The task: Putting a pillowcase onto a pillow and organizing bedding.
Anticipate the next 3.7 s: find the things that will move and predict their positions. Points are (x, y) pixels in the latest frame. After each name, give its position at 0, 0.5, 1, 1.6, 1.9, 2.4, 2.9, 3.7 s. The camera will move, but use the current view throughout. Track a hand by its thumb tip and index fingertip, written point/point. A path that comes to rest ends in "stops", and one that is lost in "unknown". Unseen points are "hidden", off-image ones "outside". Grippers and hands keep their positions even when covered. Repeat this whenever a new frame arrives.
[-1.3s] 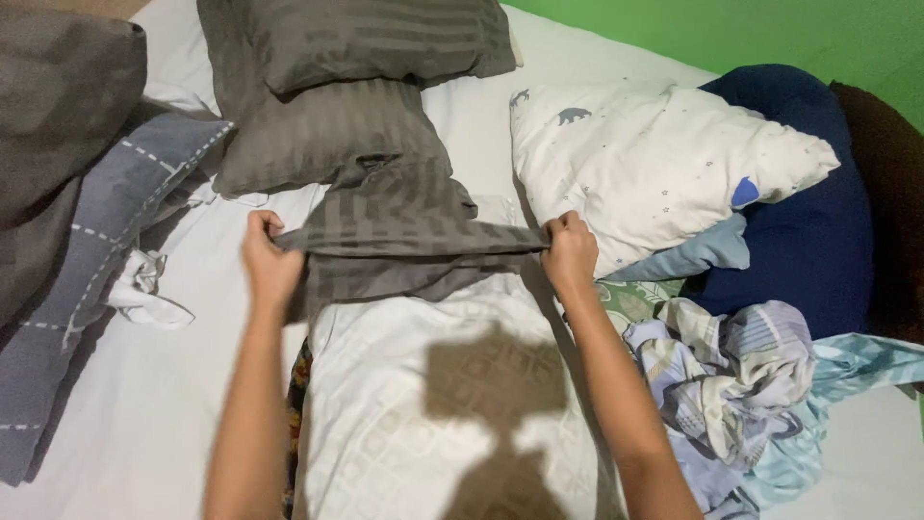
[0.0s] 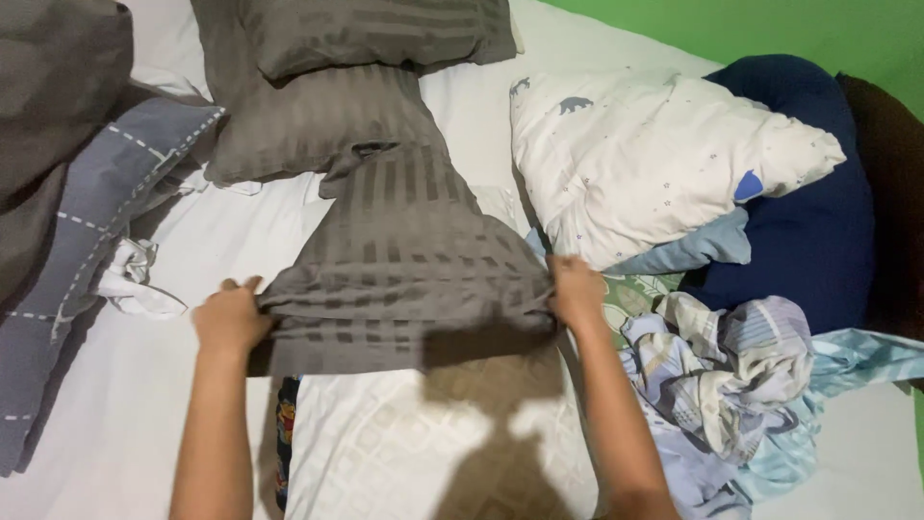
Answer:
left hand: (272, 317)/(266, 283) (335, 281)/(348, 250) (319, 289)/(329, 266) (347, 289)/(356, 263) (345, 289)/(343, 251) (341, 312)/(332, 279) (328, 307)/(330, 269) (311, 280)/(321, 260)
right hand: (551, 295)/(549, 260) (441, 315)/(453, 244) (455, 297)/(455, 253) (483, 275)/(479, 251) (480, 293)/(467, 255) (489, 295)/(477, 263) (522, 278)/(503, 248) (489, 260)/(490, 240)

